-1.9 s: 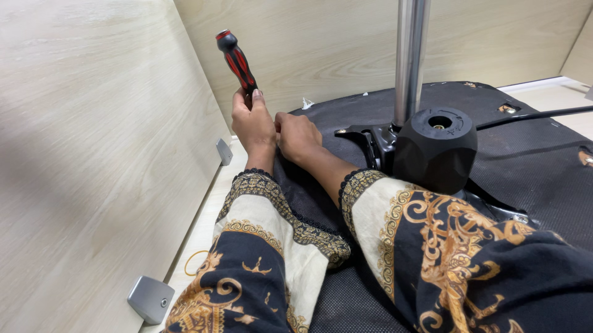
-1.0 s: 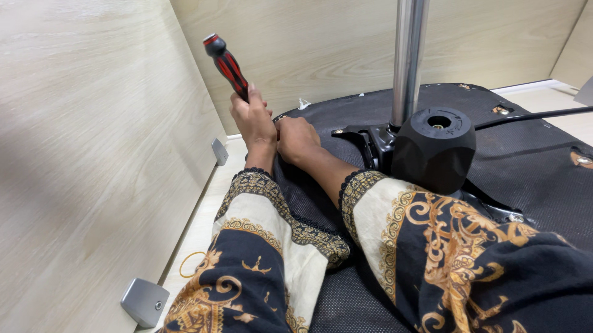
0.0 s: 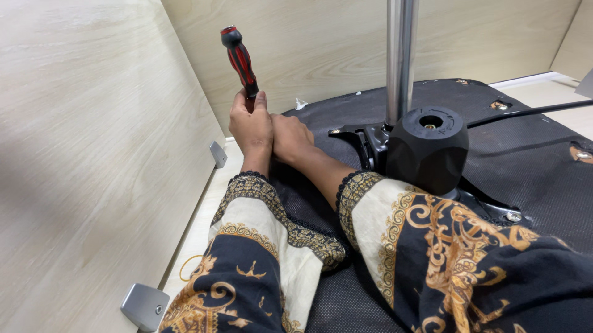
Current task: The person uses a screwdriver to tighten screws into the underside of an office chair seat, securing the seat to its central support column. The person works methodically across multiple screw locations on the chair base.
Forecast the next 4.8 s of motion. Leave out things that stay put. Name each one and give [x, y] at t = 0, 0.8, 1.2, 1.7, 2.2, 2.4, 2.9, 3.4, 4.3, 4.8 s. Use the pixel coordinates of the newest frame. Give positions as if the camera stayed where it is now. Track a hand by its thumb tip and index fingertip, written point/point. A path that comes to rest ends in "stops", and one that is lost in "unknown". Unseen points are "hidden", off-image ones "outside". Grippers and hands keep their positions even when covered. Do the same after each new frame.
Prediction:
red and black screwdriver: [250, 85] [244, 86] [240, 90] [240, 96] [241, 92] [243, 93] [242, 93] [244, 94] [247, 91] [242, 92]

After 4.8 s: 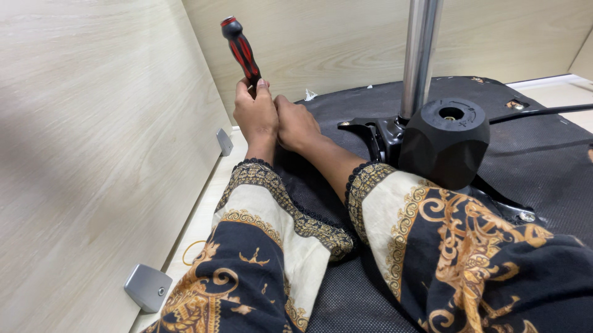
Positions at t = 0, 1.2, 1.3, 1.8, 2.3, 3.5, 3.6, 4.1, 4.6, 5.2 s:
red and black screwdriver: [253, 77] [266, 77] [268, 77] [263, 81] [263, 79] [261, 79] [263, 75] [262, 78] [261, 80] [261, 73]
left hand: [263, 81]/[257, 80] [275, 88]/[266, 79] [281, 87]/[267, 81] [285, 94]/[262, 91] [272, 97]/[268, 91] [277, 77]/[259, 83] [275, 75]/[261, 79] [265, 78]/[265, 79] [271, 80]/[260, 78] [277, 52]/[252, 67]
right hand: [272, 120]/[278, 112] [274, 121]/[277, 114] [276, 120]/[281, 115] [276, 119]/[283, 113] [281, 126]/[280, 120] [283, 120]/[275, 116] [284, 118]/[276, 114] [283, 122]/[279, 118] stops

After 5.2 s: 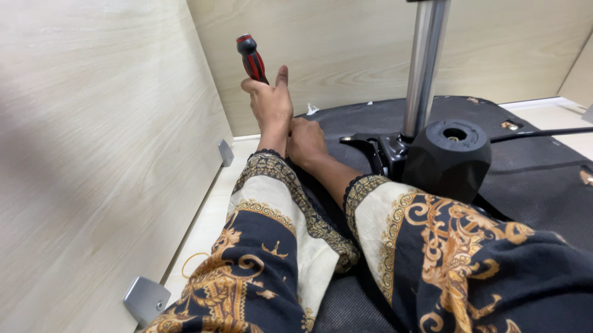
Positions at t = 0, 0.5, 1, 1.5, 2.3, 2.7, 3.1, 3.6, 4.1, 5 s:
red and black screwdriver: [264, 89] [258, 87] [271, 79] [258, 83] [263, 90] [267, 85] [263, 87] [264, 82] [261, 86] [264, 91]
left hand: [281, 69]/[256, 82] [268, 65]/[270, 74] [284, 44]/[270, 67] [264, 48]/[264, 70] [278, 62]/[265, 84] [280, 63]/[279, 83] [275, 67]/[275, 82] [276, 52]/[263, 74] [275, 64]/[267, 77] [274, 75]/[275, 92]

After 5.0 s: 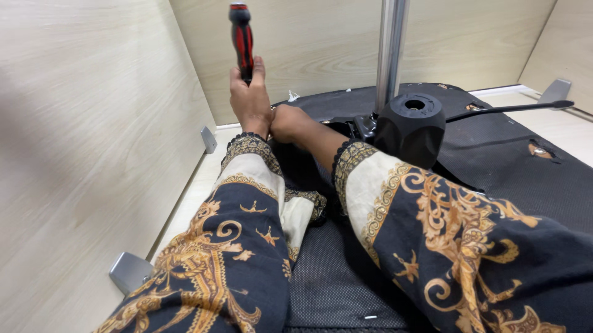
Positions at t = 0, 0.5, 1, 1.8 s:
red and black screwdriver: [246, 74] [272, 71] [413, 31] outside
left hand: [256, 58]/[257, 75] [289, 63]/[281, 71] [444, 53]/[403, 39] outside
right hand: [268, 131]/[269, 128] [301, 65]/[322, 31] [483, 6]/[458, 11] outside

